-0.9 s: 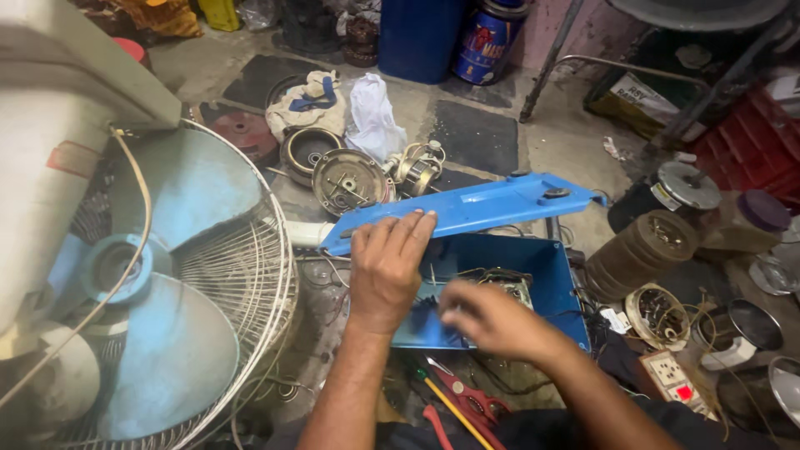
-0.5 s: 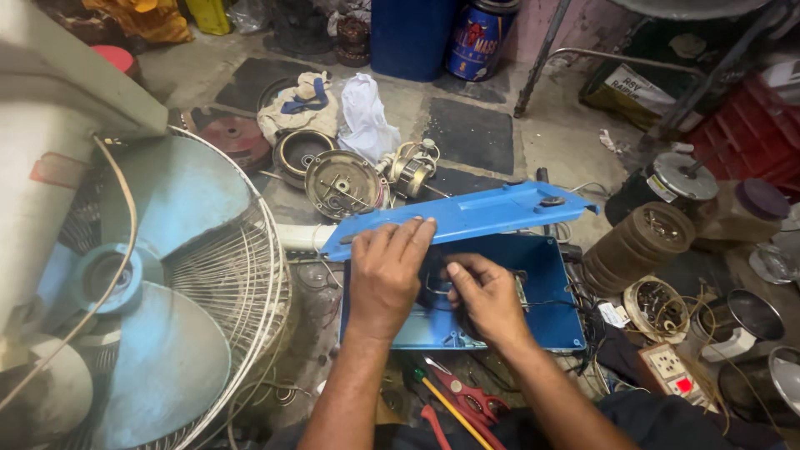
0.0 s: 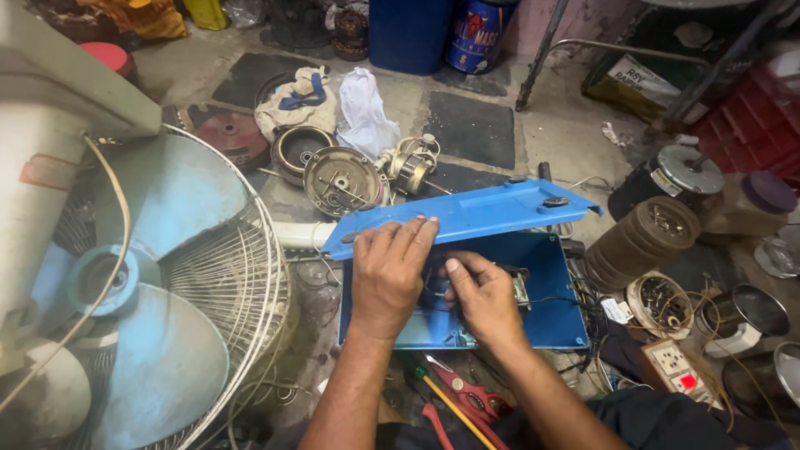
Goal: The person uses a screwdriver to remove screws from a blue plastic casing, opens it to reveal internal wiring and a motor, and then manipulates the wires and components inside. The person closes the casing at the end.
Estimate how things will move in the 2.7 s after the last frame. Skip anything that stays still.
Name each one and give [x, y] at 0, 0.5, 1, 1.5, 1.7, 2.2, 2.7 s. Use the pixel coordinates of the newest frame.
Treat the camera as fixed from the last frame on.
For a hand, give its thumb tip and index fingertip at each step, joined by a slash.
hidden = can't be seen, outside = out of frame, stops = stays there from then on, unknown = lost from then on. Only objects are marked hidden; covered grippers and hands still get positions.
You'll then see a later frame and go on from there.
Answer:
blue plastic casing cover: [460, 215] [461, 217] [465, 219] [475, 236] [472, 252] [490, 265] [490, 258]
left hand: [418, 248]/[432, 219] [422, 251]/[433, 220] [429, 257]/[440, 228] [445, 281]/[460, 257] [450, 298]/[467, 274] [420, 325]/[398, 271] [426, 323]/[408, 277]
right hand: [449, 266]/[441, 262] [448, 267]/[439, 264] [454, 271]/[450, 272] [612, 281]/[611, 236] [585, 298]/[583, 270] [592, 329]/[615, 270] [604, 331]/[620, 270]

